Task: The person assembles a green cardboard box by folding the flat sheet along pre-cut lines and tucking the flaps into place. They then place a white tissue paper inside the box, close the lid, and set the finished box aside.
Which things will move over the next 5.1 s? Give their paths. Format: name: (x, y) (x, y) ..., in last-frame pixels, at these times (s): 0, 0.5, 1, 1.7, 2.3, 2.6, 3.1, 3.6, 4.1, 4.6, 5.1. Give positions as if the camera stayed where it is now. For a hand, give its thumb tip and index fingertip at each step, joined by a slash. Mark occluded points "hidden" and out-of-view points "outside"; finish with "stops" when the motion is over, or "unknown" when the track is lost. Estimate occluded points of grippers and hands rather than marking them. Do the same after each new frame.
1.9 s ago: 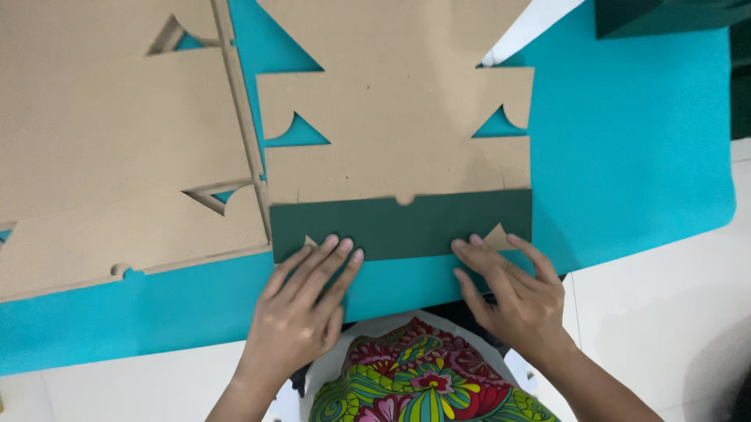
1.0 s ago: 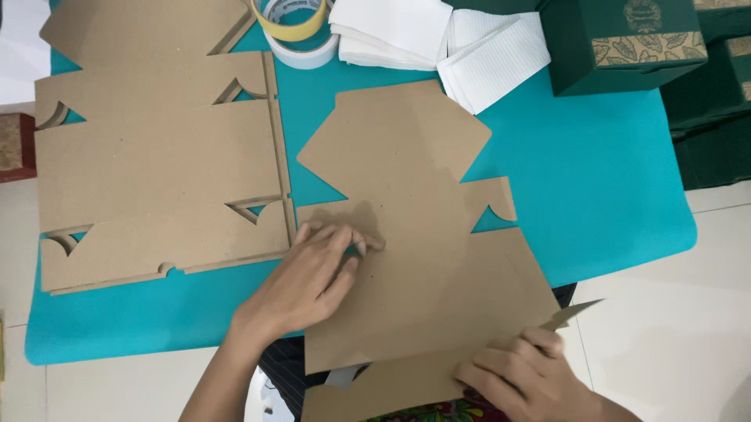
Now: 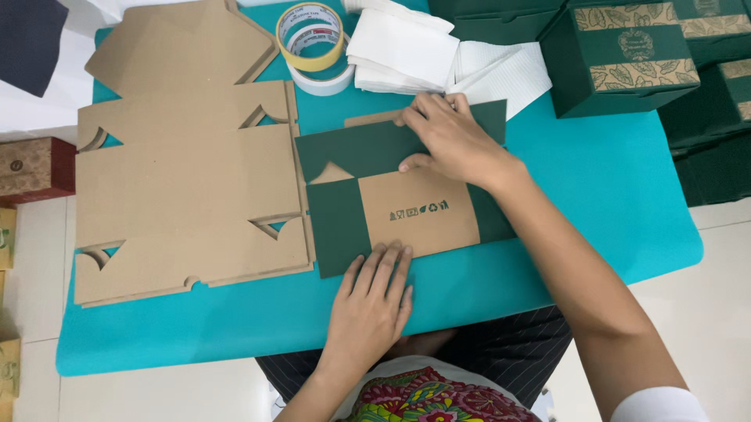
green and brown cardboard box blank: (408, 193) (410, 188) (406, 191) (409, 189) (411, 186) (412, 187) (407, 191) (409, 226) (420, 213) (444, 234) (441, 224)
left hand: (413, 288)/(410, 248) (405, 290)/(403, 253) (391, 286)/(402, 249) (390, 278)/(404, 248) (376, 270)/(395, 241) (395, 269)/(407, 241) (409, 265)/(409, 238) (355, 263)/(360, 252) (326, 247)/(346, 218) (462, 368)/(433, 264) (419, 344)/(419, 281)
right hand: (401, 169)/(402, 125) (398, 308)/(400, 238) (423, 304)/(449, 233) (470, 159)/(470, 135) (448, 140)/(452, 107) (440, 144)/(443, 123) (445, 151)/(440, 132) (479, 126)/(455, 145) (487, 203)/(488, 163) (500, 275)/(520, 237) (481, 302)/(488, 266)

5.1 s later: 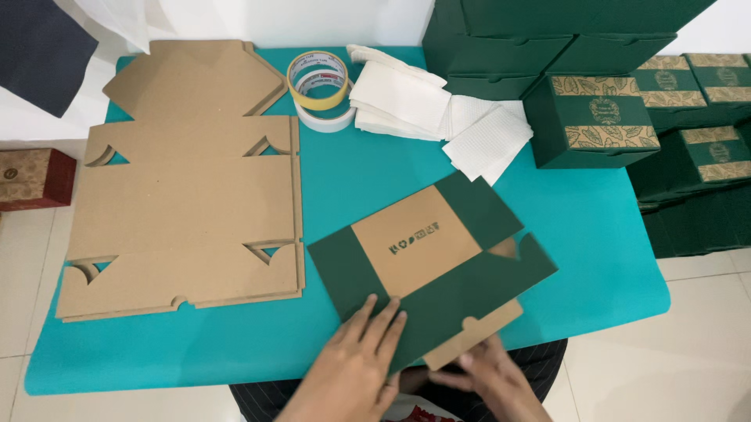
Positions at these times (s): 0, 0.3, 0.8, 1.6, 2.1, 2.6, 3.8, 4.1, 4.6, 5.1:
green and brown cardboard box blank: (428, 260) (427, 257) (397, 219) (401, 229) (399, 213) (397, 196) (394, 202) (395, 199) (405, 211) (403, 223)
left hand: (401, 378)/(405, 314) (372, 334)/(387, 306) (299, 149)/(236, 99) (366, 379)/(387, 293) (356, 283)/(364, 279) (358, 254)/(325, 220) (382, 244)/(360, 185) (375, 188)/(363, 164) (396, 332)/(406, 307) (409, 388)/(413, 377)
right hand: (463, 339)/(471, 304) (476, 403)/(463, 368) (446, 299)/(464, 239) (488, 288)/(463, 272) (485, 287)/(465, 268) (456, 253)/(500, 206) (426, 252)/(428, 200) (417, 253)/(412, 160) (483, 308)/(460, 295) (467, 371)/(452, 362)

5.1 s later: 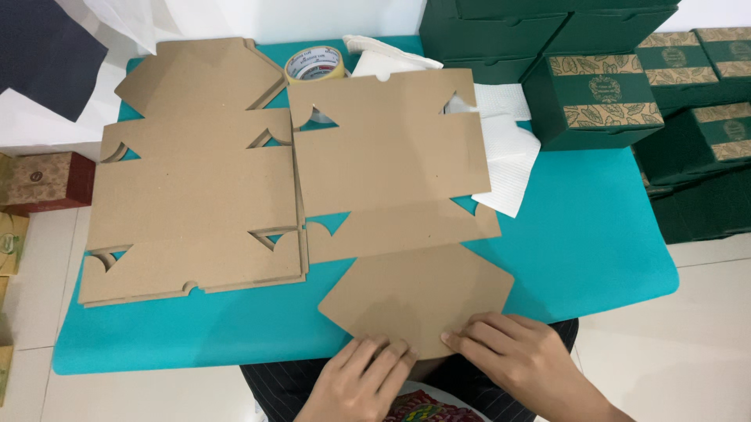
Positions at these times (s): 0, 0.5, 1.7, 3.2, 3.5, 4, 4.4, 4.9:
green and brown cardboard box blank: (399, 205) (399, 177) (400, 176) (401, 190) (388, 196) (447, 216) (454, 218) (437, 214)
left hand: (407, 361)/(412, 353) (397, 321)/(388, 319) (372, 327)/(394, 306) (450, 374)/(409, 345) (339, 365)/(346, 343) (296, 274)/(309, 271) (322, 295)/(331, 285) (318, 301)/(335, 283)
right hand: (465, 347)/(451, 339) (432, 316)/(425, 307) (457, 319)/(441, 302) (489, 166)/(486, 165) (494, 182)/(493, 172) (526, 273)/(536, 248) (507, 311)/(501, 305) (363, 339)/(355, 280)

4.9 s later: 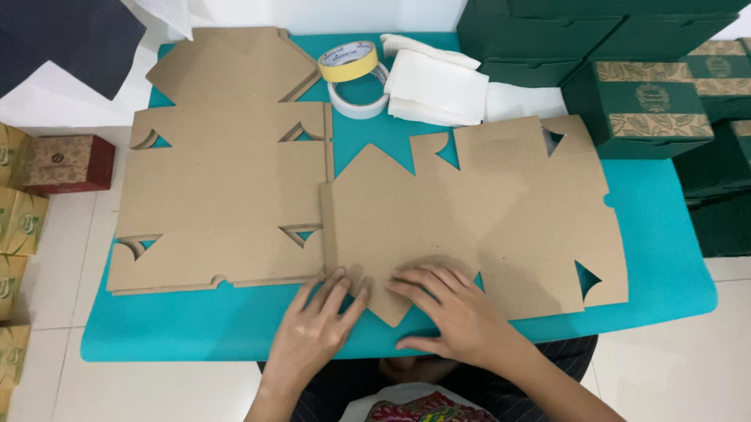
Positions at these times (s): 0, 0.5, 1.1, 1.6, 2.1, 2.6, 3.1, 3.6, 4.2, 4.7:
green and brown cardboard box blank: (475, 223) (466, 217) (468, 217) (469, 216) (461, 223) (423, 225) (421, 226) (420, 223) (418, 216) (418, 217)
left hand: (349, 304)/(366, 287) (361, 274)/(347, 268) (357, 302)/(372, 275) (352, 300)/(369, 275) (320, 256)/(302, 227) (337, 306)/(324, 296) (392, 337)/(361, 288) (368, 303)/(381, 283) (367, 279)/(379, 271) (361, 305)/(382, 275)
right hand: (393, 346)/(387, 285) (402, 273)/(405, 247) (409, 284)/(385, 275) (468, 276)/(426, 270) (457, 289)/(427, 270) (402, 348)/(408, 267) (399, 349)/(404, 268) (411, 301)/(405, 275) (421, 275)/(410, 265) (434, 284)/(415, 271)

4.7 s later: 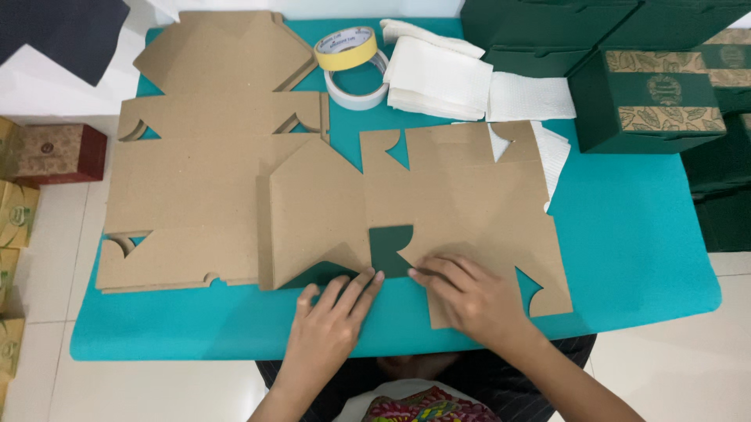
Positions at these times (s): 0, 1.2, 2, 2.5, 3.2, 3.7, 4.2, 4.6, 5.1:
green and brown cardboard box blank: (417, 213) (404, 211) (399, 207) stops
left hand: (357, 304)/(379, 273) (407, 321)/(409, 285) (415, 301)/(427, 259) (421, 297)/(428, 260) (421, 315)/(439, 273) (471, 306)/(496, 268) (514, 321)/(499, 275) (520, 303)/(496, 269) (510, 308)/(509, 269)
right hand: (433, 283)/(413, 269) (466, 342)/(458, 268) (480, 270)/(465, 259) (464, 286)/(440, 269) (512, 290)/(503, 276) (547, 300)/(555, 276) (554, 301)/(560, 268) (526, 272)/(530, 269) (520, 258)/(552, 228)

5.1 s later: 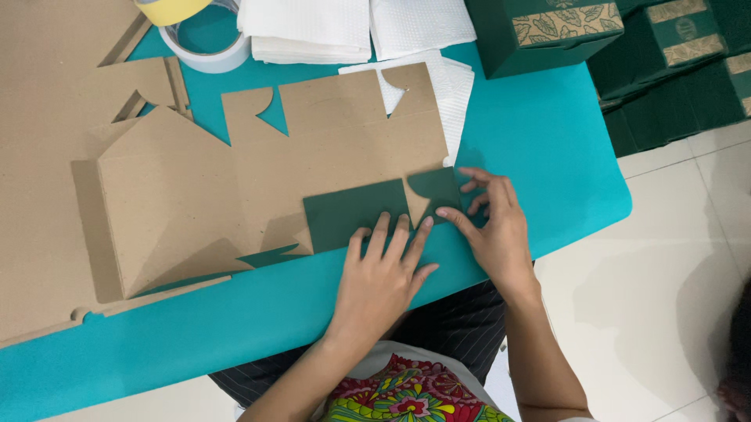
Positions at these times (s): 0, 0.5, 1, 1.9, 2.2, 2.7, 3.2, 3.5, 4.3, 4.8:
green and brown cardboard box blank: (293, 182) (295, 182) (295, 184) (304, 166) (302, 169) (303, 193) (230, 189) (236, 199) (247, 204) (258, 175)
left hand: (435, 265)/(428, 225) (420, 257)/(428, 225) (412, 310)/(414, 261) (113, 297)/(123, 270) (95, 227)/(107, 209) (131, 282)/(128, 262) (182, 345)/(138, 310) (279, 348)/(232, 317) (94, 292)/(99, 270) (273, 318)/(237, 262)
right hand: (439, 210)/(466, 172) (455, 213)/(496, 159) (455, 213)/(464, 174) (464, 216)/(465, 193) (468, 215)/(466, 208) (491, 213)/(496, 208) (406, 81)/(415, 68) (355, 72)/(376, 25) (362, 217)/(366, 171) (375, 115)/(337, 84)

